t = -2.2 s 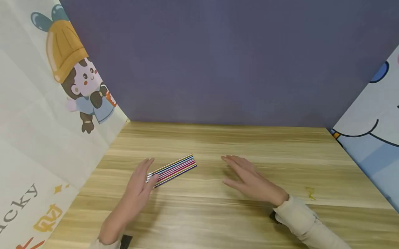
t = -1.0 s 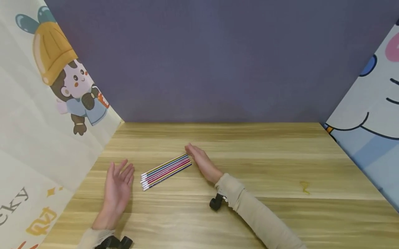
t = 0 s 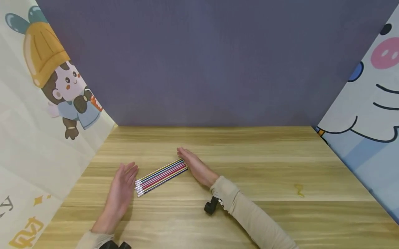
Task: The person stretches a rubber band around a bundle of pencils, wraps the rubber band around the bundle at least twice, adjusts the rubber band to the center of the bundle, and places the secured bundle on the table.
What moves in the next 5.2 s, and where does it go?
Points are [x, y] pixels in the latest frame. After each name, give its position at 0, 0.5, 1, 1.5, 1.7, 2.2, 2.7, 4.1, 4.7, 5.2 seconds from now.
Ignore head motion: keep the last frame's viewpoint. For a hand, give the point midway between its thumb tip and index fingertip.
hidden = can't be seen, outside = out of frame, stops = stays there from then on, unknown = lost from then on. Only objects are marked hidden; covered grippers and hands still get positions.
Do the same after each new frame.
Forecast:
left hand: [126, 166] [127, 167] [122, 167] [127, 169] [127, 169] [127, 171] [131, 171] [156, 181] [158, 185] [157, 188]
right hand: [180, 150] [183, 148] [181, 151] [180, 151] [180, 150] [178, 152] [175, 152] [173, 176] stops

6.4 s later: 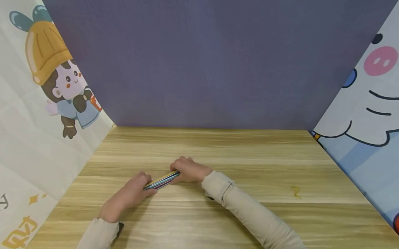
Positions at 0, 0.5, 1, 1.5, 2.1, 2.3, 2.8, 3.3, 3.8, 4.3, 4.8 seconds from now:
bundle of colored pencils: [161, 181] [163, 182] [178, 189] [212, 203] [220, 201] [218, 205] [218, 201] [216, 205] [214, 208] [214, 210] [212, 214]
left hand: [155, 192] [156, 192] [176, 201] [209, 217] [214, 219] [214, 219] [214, 212] [216, 219] [217, 224] [223, 221] [227, 215]
right hand: [174, 183] [175, 185] [193, 192] [226, 205] [231, 183] [231, 182] [235, 179] [228, 186] [230, 181] [229, 182] [225, 184]

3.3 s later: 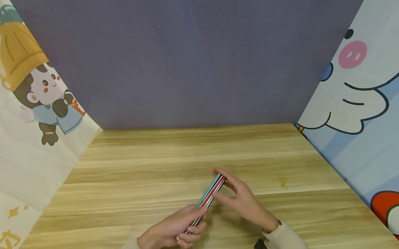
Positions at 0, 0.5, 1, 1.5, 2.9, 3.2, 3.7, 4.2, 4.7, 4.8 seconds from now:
bundle of colored pencils: [205, 202] [203, 205] [203, 207] [201, 211] [189, 206] [187, 205] [187, 207] stops
yellow rubber band: [284, 182] [284, 182] [284, 182] [284, 182] hidden hidden [274, 173] [271, 171] [258, 170] [258, 168]
left hand: [205, 216] [207, 221] [212, 217] [216, 211] [204, 204] [203, 202] [203, 206] [203, 208] stops
right hand: [216, 182] [218, 177] [217, 179] [214, 181] [250, 166] unknown

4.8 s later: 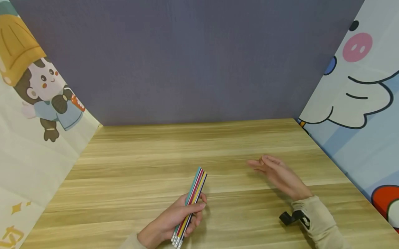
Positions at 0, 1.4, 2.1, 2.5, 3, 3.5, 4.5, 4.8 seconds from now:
bundle of colored pencils: [190, 205] [193, 208] [195, 210] [195, 212] [195, 212] [185, 200] stops
yellow rubber band: [260, 164] [223, 187] [215, 184] [217, 182] [216, 183] [201, 172] [197, 180] [193, 181]
left hand: [206, 206] [209, 213] [210, 221] [210, 223] [211, 224] [200, 202] stops
right hand: [264, 164] [220, 184] [213, 190] [215, 189] [215, 193] [211, 178] [200, 199] [197, 193]

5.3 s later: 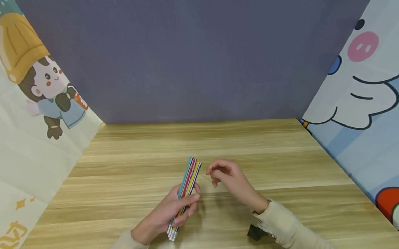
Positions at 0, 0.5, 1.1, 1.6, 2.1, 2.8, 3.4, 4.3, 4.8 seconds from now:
bundle of colored pencils: [185, 196] [191, 207] [193, 218] [192, 220] [187, 205] [194, 194] [191, 187] [192, 188] [197, 205]
yellow rubber band: [201, 174] [212, 189] [218, 198] hidden hidden [214, 171] [209, 161] [207, 165] [220, 191]
left hand: [200, 197] [207, 214] [208, 231] [210, 227] [204, 209] [202, 205] [199, 194] [201, 199] [200, 220]
right hand: [210, 174] [212, 194] [218, 207] [218, 201] [206, 185] [207, 173] [217, 167] [212, 172] [223, 201]

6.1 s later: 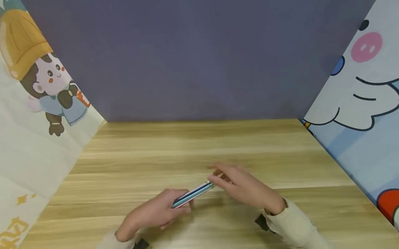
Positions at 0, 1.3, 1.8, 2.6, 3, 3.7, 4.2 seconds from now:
bundle of colored pencils: [186, 199] [194, 198] [195, 195] [198, 197] [196, 194] [197, 194] [205, 199]
yellow rubber band: [208, 185] [217, 193] [218, 189] [219, 193] [215, 191] [215, 191] [219, 195]
left hand: [192, 210] [173, 176] [175, 175] [181, 179] [178, 177] [183, 180] [189, 185]
right hand: [210, 177] [213, 196] [215, 191] [214, 195] [219, 192] [223, 189] [216, 197]

